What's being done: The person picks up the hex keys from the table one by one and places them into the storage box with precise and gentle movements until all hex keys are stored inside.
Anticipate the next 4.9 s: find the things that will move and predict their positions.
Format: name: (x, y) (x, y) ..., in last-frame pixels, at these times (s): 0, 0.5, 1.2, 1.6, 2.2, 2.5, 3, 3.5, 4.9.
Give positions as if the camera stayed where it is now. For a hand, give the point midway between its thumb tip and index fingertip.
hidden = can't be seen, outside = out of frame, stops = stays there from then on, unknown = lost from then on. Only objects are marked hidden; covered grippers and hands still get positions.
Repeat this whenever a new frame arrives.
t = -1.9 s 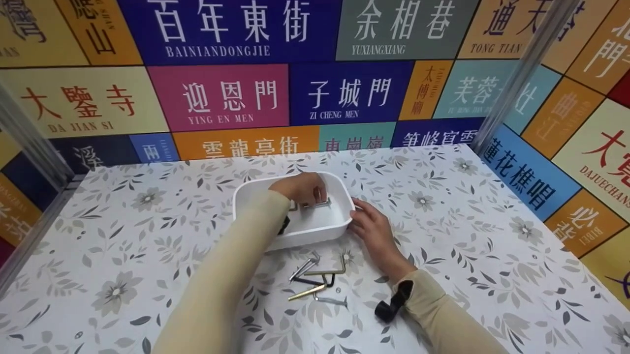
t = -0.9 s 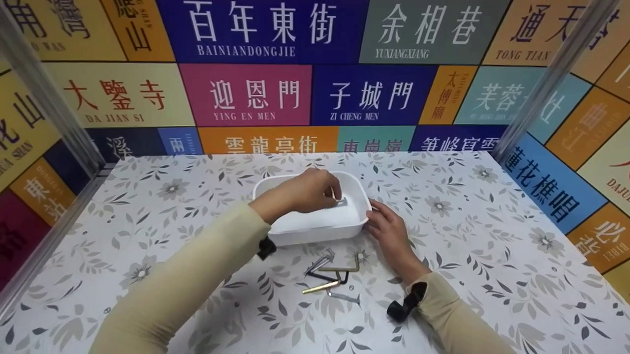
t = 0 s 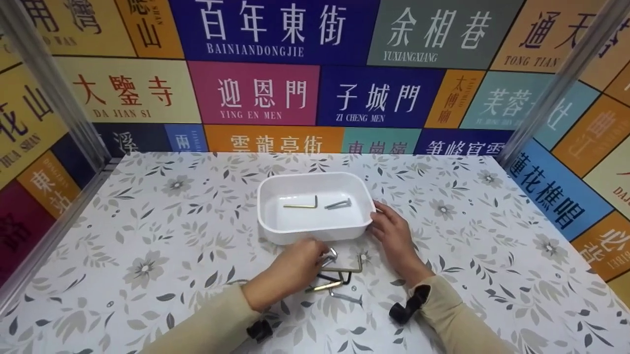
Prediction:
small silver hex key: (322, 263) (325, 263) (310, 271) (305, 274) (307, 270) (309, 260) (316, 198) (326, 187) (332, 203)
left hand: (327, 256) (324, 261) (310, 265) (304, 267) (306, 265) (311, 253) (319, 196) (330, 184) (337, 196)

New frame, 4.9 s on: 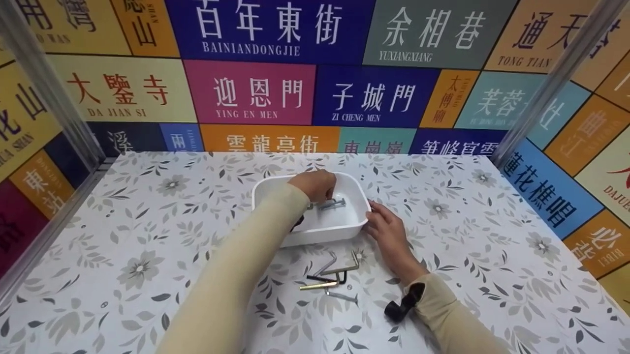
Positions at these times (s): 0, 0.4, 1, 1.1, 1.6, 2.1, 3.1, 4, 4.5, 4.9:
silver hex key: (329, 264) (329, 264) (329, 264) (329, 264) (329, 264) (330, 262) (331, 259) (340, 255) (336, 203) (334, 195)
left hand: (334, 195) (336, 197) (343, 187) (343, 187) (339, 214) (336, 250) (330, 259) (341, 250) (338, 202) (335, 192)

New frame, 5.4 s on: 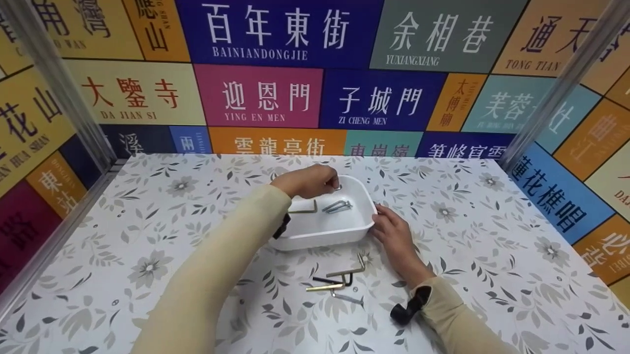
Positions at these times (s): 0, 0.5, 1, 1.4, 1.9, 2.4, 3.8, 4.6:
silver hex key: (337, 188) (338, 193) (341, 200) (341, 202) (340, 201) hidden (334, 203) (334, 203)
left hand: (340, 187) (341, 191) (347, 198) (346, 199) (343, 198) (342, 196) (335, 227) (362, 268)

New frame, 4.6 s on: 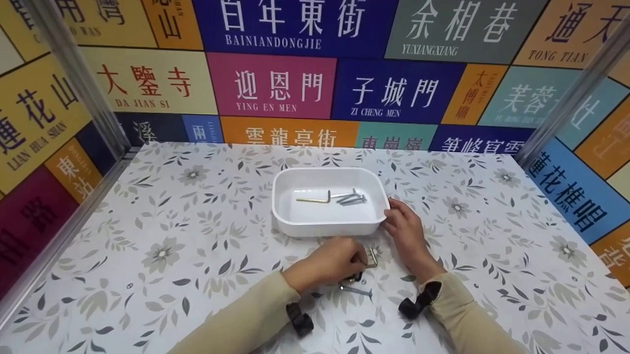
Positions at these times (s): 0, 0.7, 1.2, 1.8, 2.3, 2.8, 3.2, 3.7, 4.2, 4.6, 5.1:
dull brass hex key: (366, 265) (368, 268) (367, 266) (368, 266) (371, 258) (358, 224) (336, 203) (328, 192) (327, 192) (325, 198) (326, 198)
left hand: (371, 261) (367, 265) (366, 261) (366, 260) (370, 252) (358, 220) (337, 201) (328, 190) (328, 188) (325, 197) (325, 196)

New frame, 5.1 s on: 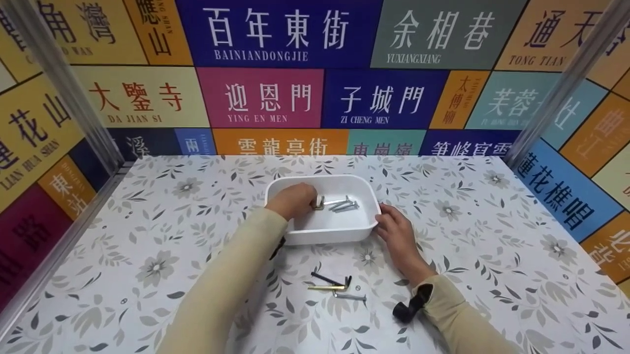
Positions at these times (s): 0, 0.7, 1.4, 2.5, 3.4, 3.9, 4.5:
shiny gold hex key: (327, 287) (327, 287) (327, 287) (336, 284) (336, 262) (330, 222) (328, 204)
left hand: (317, 204) (327, 199) (334, 260) (337, 281) (338, 257) (330, 220) (329, 203)

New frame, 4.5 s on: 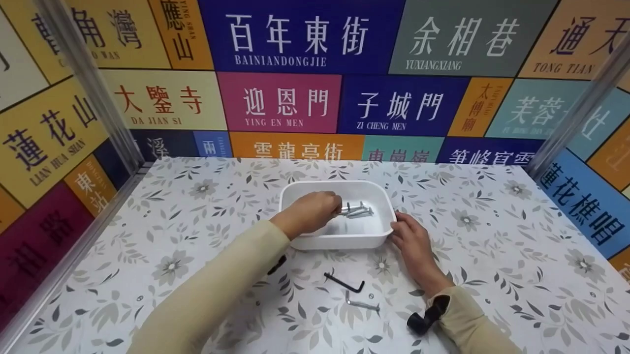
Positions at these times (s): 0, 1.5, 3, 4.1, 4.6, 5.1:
shiny gold hex key: (343, 210) (335, 212) (326, 217) stops
left hand: (343, 210) (336, 210) (350, 256) (349, 278) stops

